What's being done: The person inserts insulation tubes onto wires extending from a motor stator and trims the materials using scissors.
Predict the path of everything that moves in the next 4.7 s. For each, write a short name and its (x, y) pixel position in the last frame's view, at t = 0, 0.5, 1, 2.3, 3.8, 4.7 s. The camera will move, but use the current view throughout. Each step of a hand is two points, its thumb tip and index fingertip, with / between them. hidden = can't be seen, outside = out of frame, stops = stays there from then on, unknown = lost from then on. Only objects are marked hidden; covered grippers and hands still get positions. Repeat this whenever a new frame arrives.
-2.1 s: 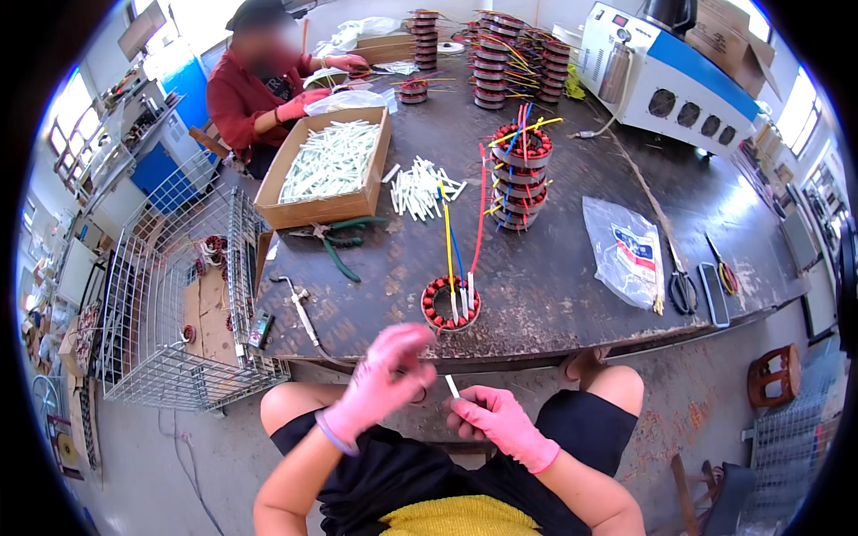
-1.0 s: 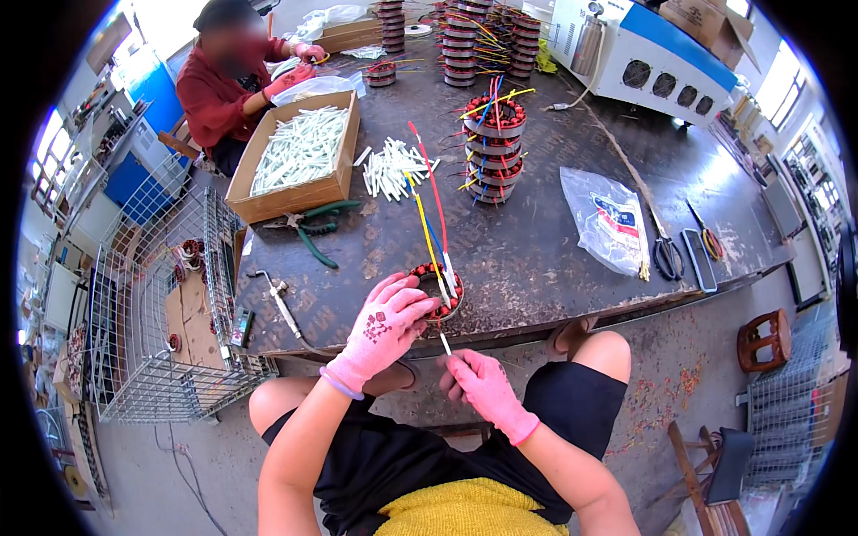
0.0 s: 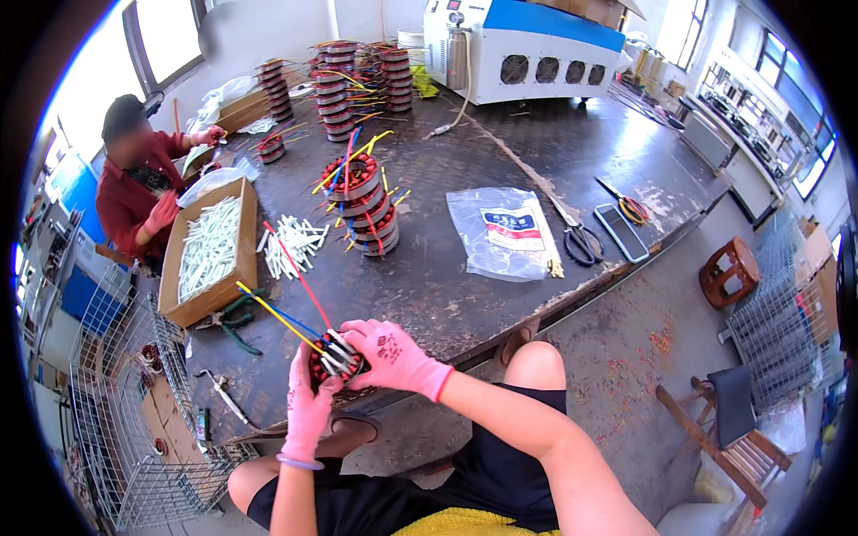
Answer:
left hand: (330, 381)/(306, 342) (339, 373)/(328, 323) (348, 394)/(331, 377) (351, 394)/(335, 366) (343, 383)/(339, 367) (337, 382)/(341, 371)
right hand: (354, 383)/(344, 338) (369, 362)/(361, 333) (345, 359)/(340, 351) (354, 361)/(345, 355) (379, 346)/(363, 330) (357, 374)/(354, 359)

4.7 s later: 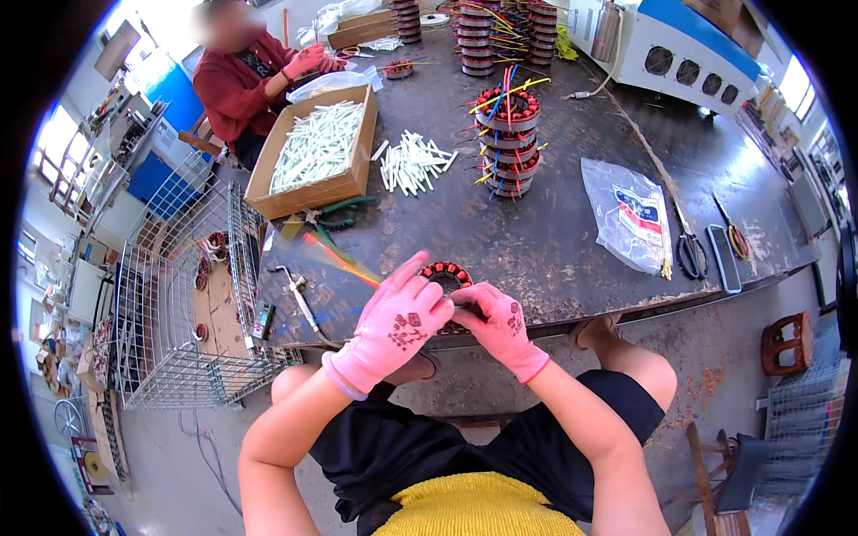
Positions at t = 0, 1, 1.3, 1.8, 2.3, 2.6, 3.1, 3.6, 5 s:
white cable tie: hidden hidden hidden (651, 289) (485, 365) (476, 378) (478, 377) (475, 378) (470, 327)
left hand: (431, 316)/(439, 306) (422, 316)/(431, 303) (422, 319)/(433, 309) (425, 323)/(431, 309) (446, 328)/(444, 311) (446, 327)/(449, 311) (448, 327)/(447, 310) (445, 327)/(448, 309) (447, 321)/(458, 299)
right hand: (453, 313)/(456, 298) (555, 309)/(561, 294) (660, 281)/(670, 279) (651, 319)/(645, 323) (504, 417)/(489, 424) (500, 421)/(486, 431) (498, 420)/(483, 429) (494, 419)/(481, 429) (468, 334)/(462, 328)

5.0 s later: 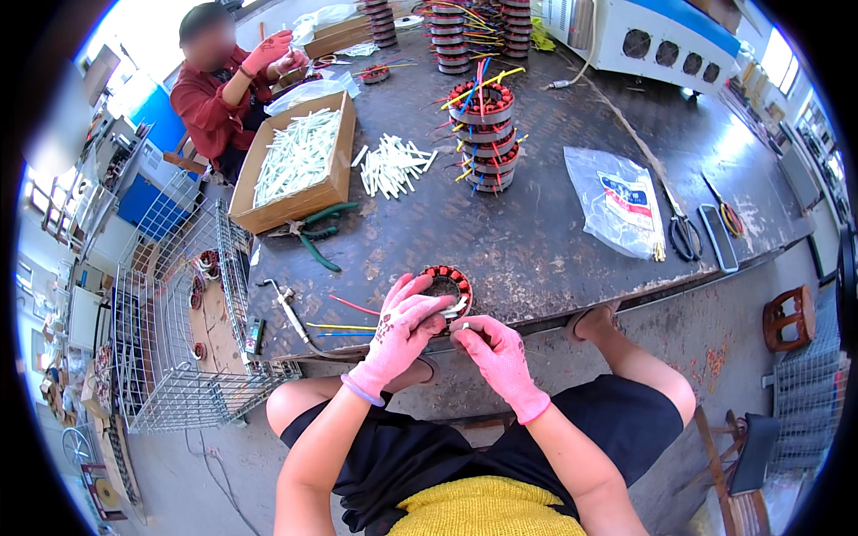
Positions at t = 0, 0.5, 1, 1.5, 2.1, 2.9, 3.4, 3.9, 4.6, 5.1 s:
white cable tie: (463, 326) (456, 320) (456, 319) (458, 327) (461, 303) (479, 309) (427, 279) (411, 299) (421, 292) (410, 291)
left hand: (439, 321)/(448, 299) (439, 325)/(452, 306) (438, 324)/(452, 305) (442, 324)/(453, 305) (458, 317)/(456, 301) (449, 322)/(452, 308) (440, 321)/(444, 307) (424, 323)/(434, 308) (429, 321)/(437, 306) (421, 319)/(429, 303)
right hand: (461, 334)/(454, 327) (458, 331)/(451, 334) (459, 330)/(451, 334) (461, 322)/(466, 323) (457, 305)/(455, 298) (464, 309)/(466, 306) (462, 262)/(459, 250) (660, 259)/(666, 254) (668, 282)/(656, 290) (664, 283)/(651, 294)

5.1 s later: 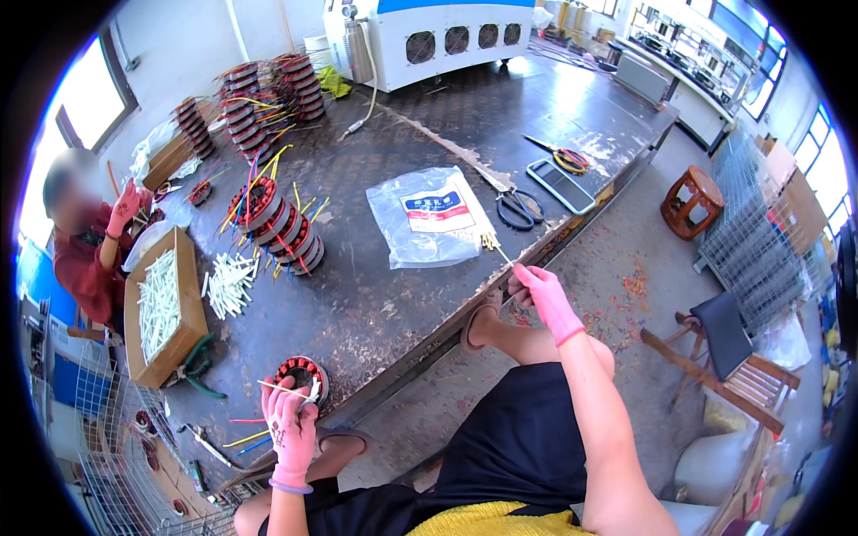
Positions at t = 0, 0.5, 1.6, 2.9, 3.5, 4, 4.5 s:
white cable tie: (283, 389) (307, 368) (314, 371) (312, 375) (321, 369) stops
white cable tie: (501, 253) (373, 426) (361, 423) (328, 411) (334, 399) stops
left hand: (304, 408)/(303, 392) (317, 411)/(305, 391) (319, 407)/(310, 399) (321, 405)/(313, 387) (324, 404)/(321, 390) stops
right hand: (517, 264)/(511, 279) (415, 456)/(413, 464) (391, 452)/(389, 461) (335, 413)/(327, 409) (340, 408)/(335, 409) (337, 407)/(335, 409) (334, 396)/(344, 399)

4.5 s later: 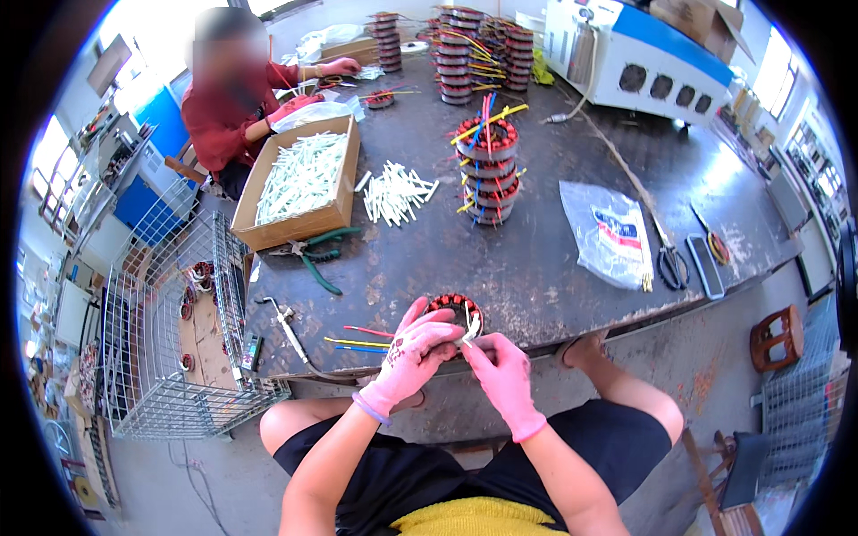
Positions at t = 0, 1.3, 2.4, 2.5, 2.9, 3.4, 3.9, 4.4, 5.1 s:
motor stator with red coils and colored leads: (453, 322) (463, 316) (446, 318) (442, 318) (444, 318) (441, 318) (436, 318) (439, 320) (442, 322)
white cable tie: (468, 314) (460, 288) (429, 307) (426, 307) (429, 308) (426, 306) (427, 311) (429, 315) (433, 319)
white cable tie: (465, 342) (480, 326) hidden hidden hidden hidden hidden (410, 353) (415, 352)
white cable tie: hidden hidden hidden hidden hidden hidden (639, 288) (504, 378) (488, 378)
left hand: (452, 348)/(458, 336) (459, 350)/(463, 337) (437, 351)/(449, 329) (432, 350)/(448, 328) (434, 350)/(449, 328) (430, 351)/(445, 329) (446, 355)/(441, 333) (430, 362)/(436, 333) (434, 360)/(436, 337)
right hand: (466, 343)/(470, 351) (474, 327)/(467, 324) (642, 294)/(649, 286) (636, 291)/(642, 283) (647, 296)/(650, 294) (645, 304)/(643, 295) (641, 318)/(643, 312) (563, 391)/(572, 386) (514, 420)/(528, 418)

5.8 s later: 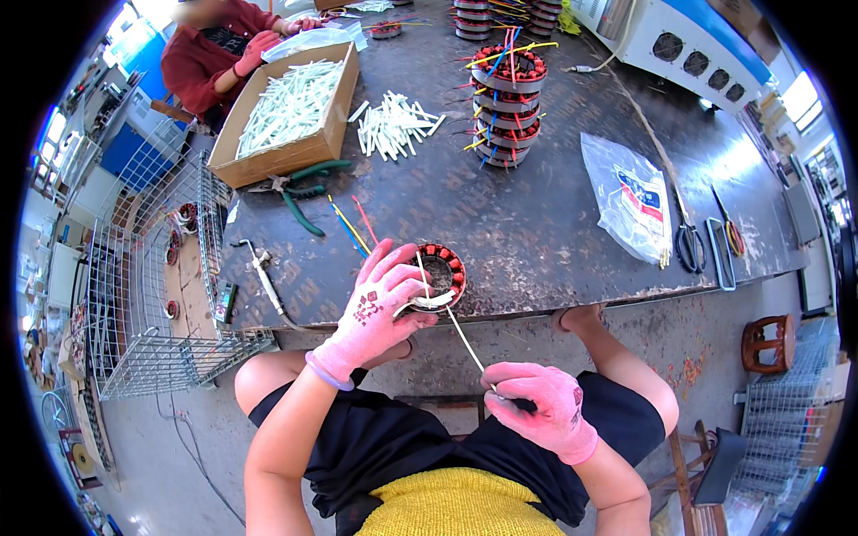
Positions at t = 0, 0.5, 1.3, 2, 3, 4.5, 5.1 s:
white cable tie: (401, 311) (408, 313) (409, 326) (415, 328) (418, 319) (431, 318) (430, 316)
white cable tie: (471, 350) (452, 324) (453, 307) (443, 308) (440, 295) (466, 286) (465, 288)
left hand: (427, 321)/(427, 294) (430, 326)/(427, 294) (436, 322)/(446, 290) (431, 321)/(449, 289) (444, 305)/(443, 290) stops
right hand: (485, 403)/(500, 392) (461, 364)/(454, 346) (459, 313)/(444, 318) (457, 311)/(445, 323) (455, 295)/(452, 290) stops

